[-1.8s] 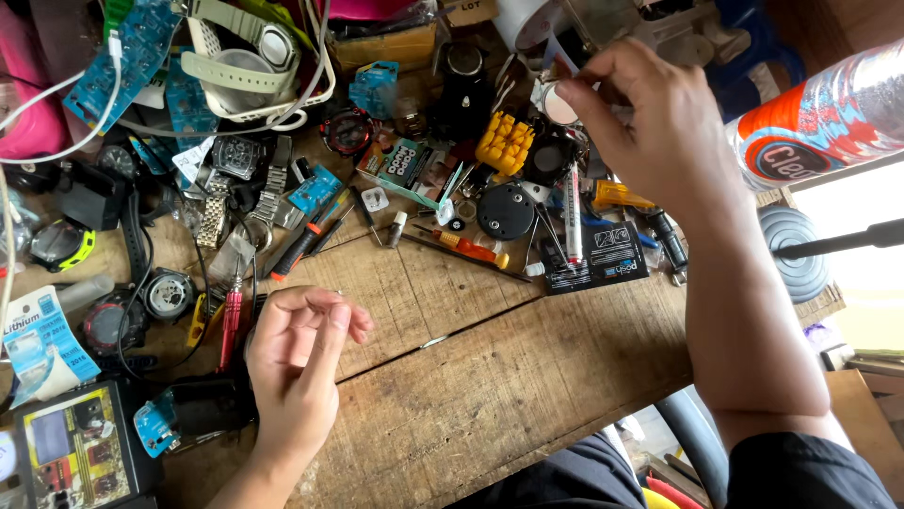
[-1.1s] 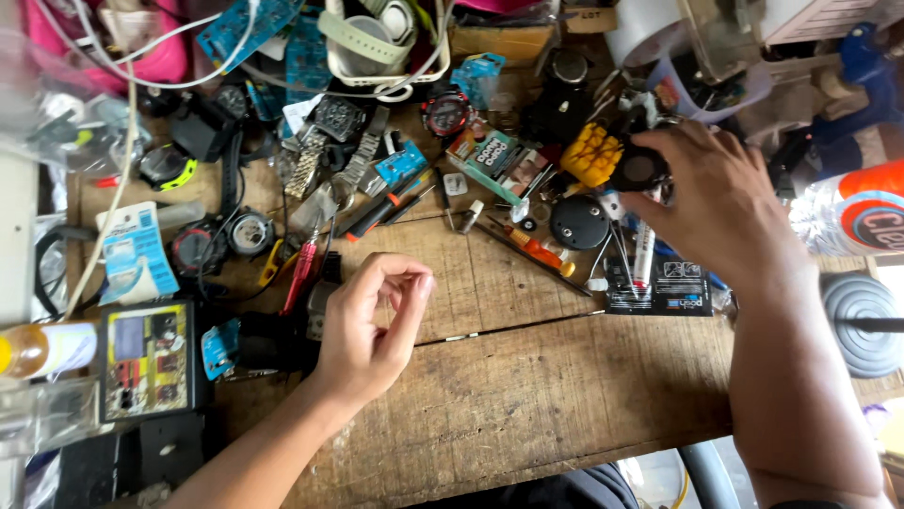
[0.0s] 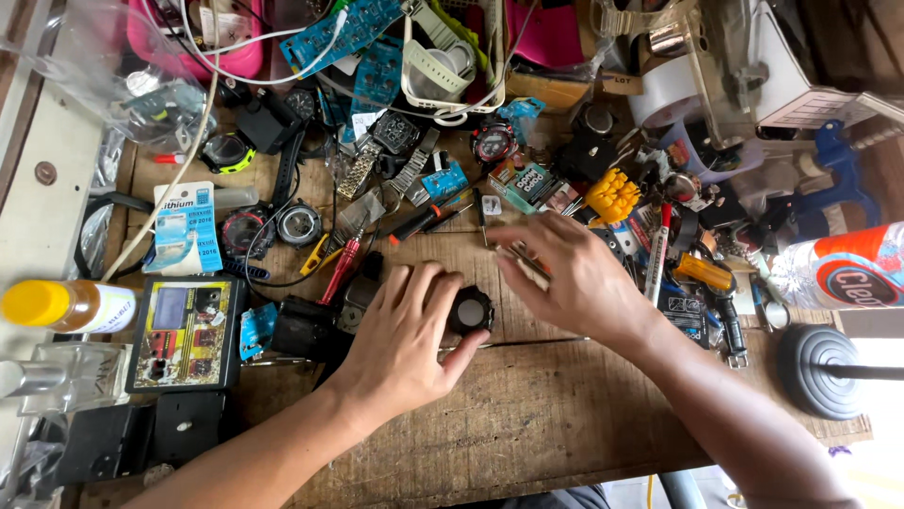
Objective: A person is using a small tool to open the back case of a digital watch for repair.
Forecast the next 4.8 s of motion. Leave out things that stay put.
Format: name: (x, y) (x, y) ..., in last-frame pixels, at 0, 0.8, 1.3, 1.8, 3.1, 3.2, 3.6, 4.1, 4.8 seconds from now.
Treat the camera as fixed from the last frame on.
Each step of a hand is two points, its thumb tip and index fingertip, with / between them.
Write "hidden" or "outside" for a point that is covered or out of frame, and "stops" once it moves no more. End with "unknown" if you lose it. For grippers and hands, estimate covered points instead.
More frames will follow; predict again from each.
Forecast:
small black precision screwdriver: (445, 218) (445, 218) (438, 234) (520, 275) (511, 304) (513, 303) (522, 304) stops
left hand: (483, 340)/(458, 283) (474, 334)/(455, 289) (475, 335)/(458, 295) (476, 336)/(459, 283) (482, 328)/(467, 298) stops
right hand: (495, 265)/(484, 241) (480, 222)/(482, 194) (440, 234)/(446, 230) (514, 289)/(512, 264) (505, 308)/(501, 300) (506, 309)/(502, 300) (511, 306)/(512, 299) stops

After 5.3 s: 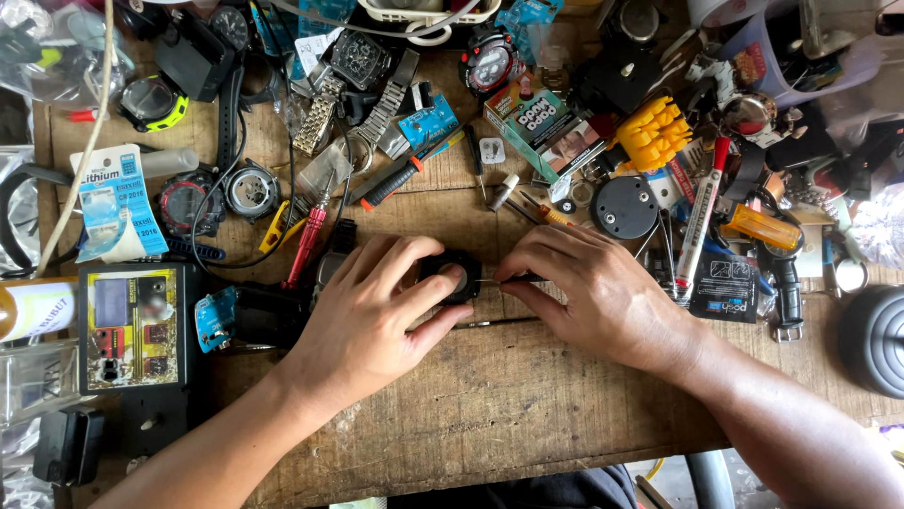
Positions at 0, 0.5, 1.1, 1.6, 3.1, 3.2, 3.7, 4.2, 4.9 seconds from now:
small black precision screwdriver: (520, 280) (514, 280) (527, 278) (527, 274) (531, 267) (532, 266) (533, 265) (532, 266) (524, 275)
left hand: (470, 307)/(454, 277) (469, 309)/(456, 277) (474, 312)/(460, 281) (450, 296)/(455, 288) (450, 302)/(450, 293) (450, 303)/(450, 293) (448, 302)/(449, 293) (449, 304)/(448, 291) (456, 306)/(451, 291)

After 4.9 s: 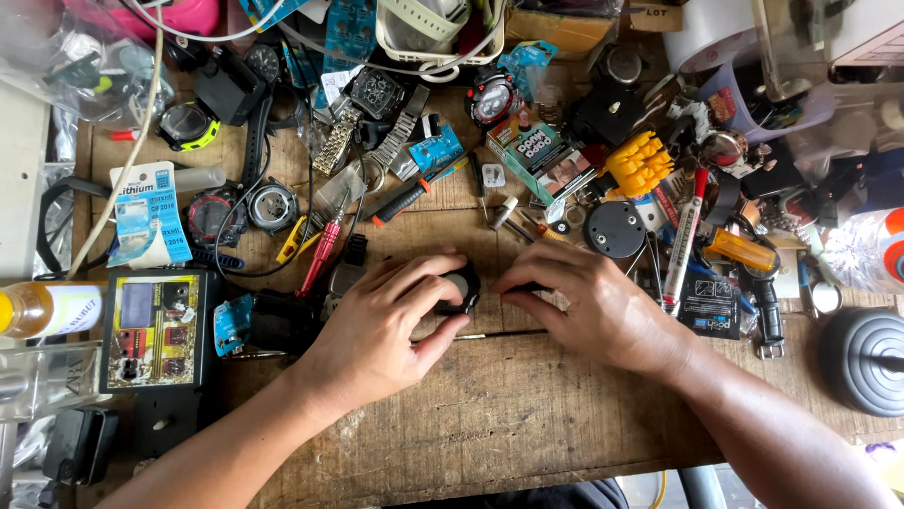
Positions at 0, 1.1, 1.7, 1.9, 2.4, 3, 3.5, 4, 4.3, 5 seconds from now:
black digital watch case: (455, 288) (460, 291) (465, 291) (465, 291) (468, 294) (471, 297) (467, 304) (467, 301) (467, 301) (479, 292)
black watch bezel cover: hidden hidden hidden hidden hidden hidden (467, 300) (448, 286) (407, 243) (409, 241)
small black precision screwdriver: (524, 288) (526, 287) (530, 286) (530, 288) (516, 298) (516, 288) (515, 288) (533, 272) (538, 269) (550, 261)
left hand: (461, 316)/(456, 301) (465, 323)/(465, 301) (469, 325)/(466, 300) (467, 327)/(461, 300) (469, 327)/(464, 301) (469, 332)/(466, 301) (472, 345)/(459, 316) (465, 319)/(448, 305) (430, 265)/(412, 250) (475, 323)/(466, 264)
right hand: (504, 297)/(499, 289) (504, 298)/(498, 291) (507, 298)/(502, 293) (508, 299)/(503, 292) (509, 307)/(500, 298) (505, 298)/(503, 286) (501, 299)/(496, 287) (520, 287)/(511, 272) (501, 299)/(495, 270) (549, 281)/(517, 251)

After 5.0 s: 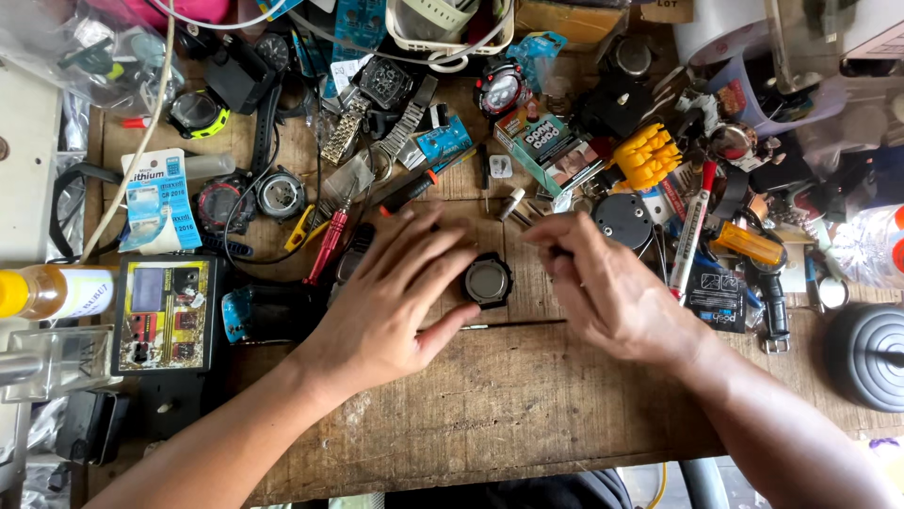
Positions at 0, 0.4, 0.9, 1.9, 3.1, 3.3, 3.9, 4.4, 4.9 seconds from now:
small black precision screwdriver: (557, 250) (548, 248) (520, 250) (510, 249) (510, 249) (511, 250) (509, 246) (502, 252) (485, 261)
left hand: (481, 312)/(473, 253) (481, 318)/(479, 271) (482, 320)/(477, 279) stops
right hand: (555, 270)/(524, 240) (536, 264)/(538, 230) (516, 265)/(504, 249) (508, 264)/(505, 237) (508, 267)/(503, 237) (505, 266)/(501, 236) (504, 261)/(508, 225) (501, 263)/(502, 231) (500, 273)/(496, 246)

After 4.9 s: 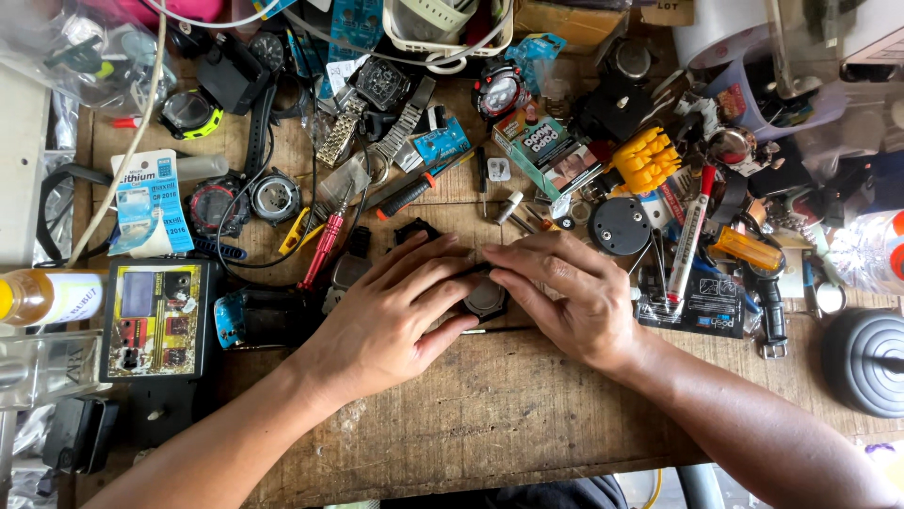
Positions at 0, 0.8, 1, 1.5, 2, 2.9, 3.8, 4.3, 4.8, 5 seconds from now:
black digital watch case: (484, 296) (484, 295) (484, 294) (483, 295) (484, 291) (482, 285) (478, 275) stops
small black precision screwdriver: (483, 266) (478, 265) (479, 266) (478, 267) (480, 264) (482, 259) (482, 249) (483, 249) (508, 267) (506, 274)
left hand: (478, 326)/(479, 284) (478, 326)/(476, 282) (478, 328)/(478, 282) (477, 323)/(475, 282) (478, 317)/(471, 281) (475, 311)/(470, 277) (468, 301)/(469, 267) (470, 305)/(473, 273) (469, 307)/(477, 274) (469, 309)/(480, 279)
right hand: (499, 278)/(494, 251) (496, 281)/(491, 267) (505, 281)/(494, 267) (502, 281)/(496, 264) (500, 277)/(498, 260) (501, 273)/(500, 256) (507, 267)/(498, 252) (506, 266)/(496, 254) (517, 270)/(515, 256) (520, 280)/(514, 266)

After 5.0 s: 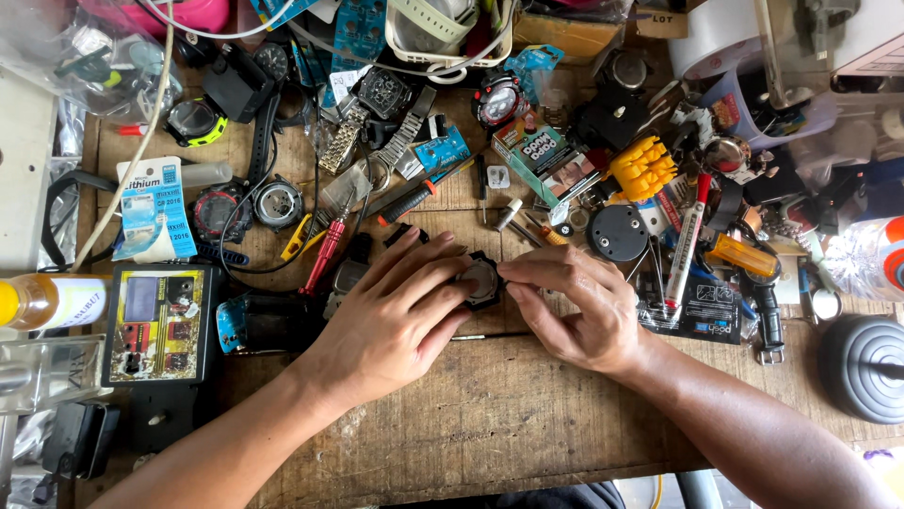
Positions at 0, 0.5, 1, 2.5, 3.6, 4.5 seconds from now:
left hand: (468, 315)/(479, 285) (464, 319)/(470, 309) (467, 316)/(469, 304) stops

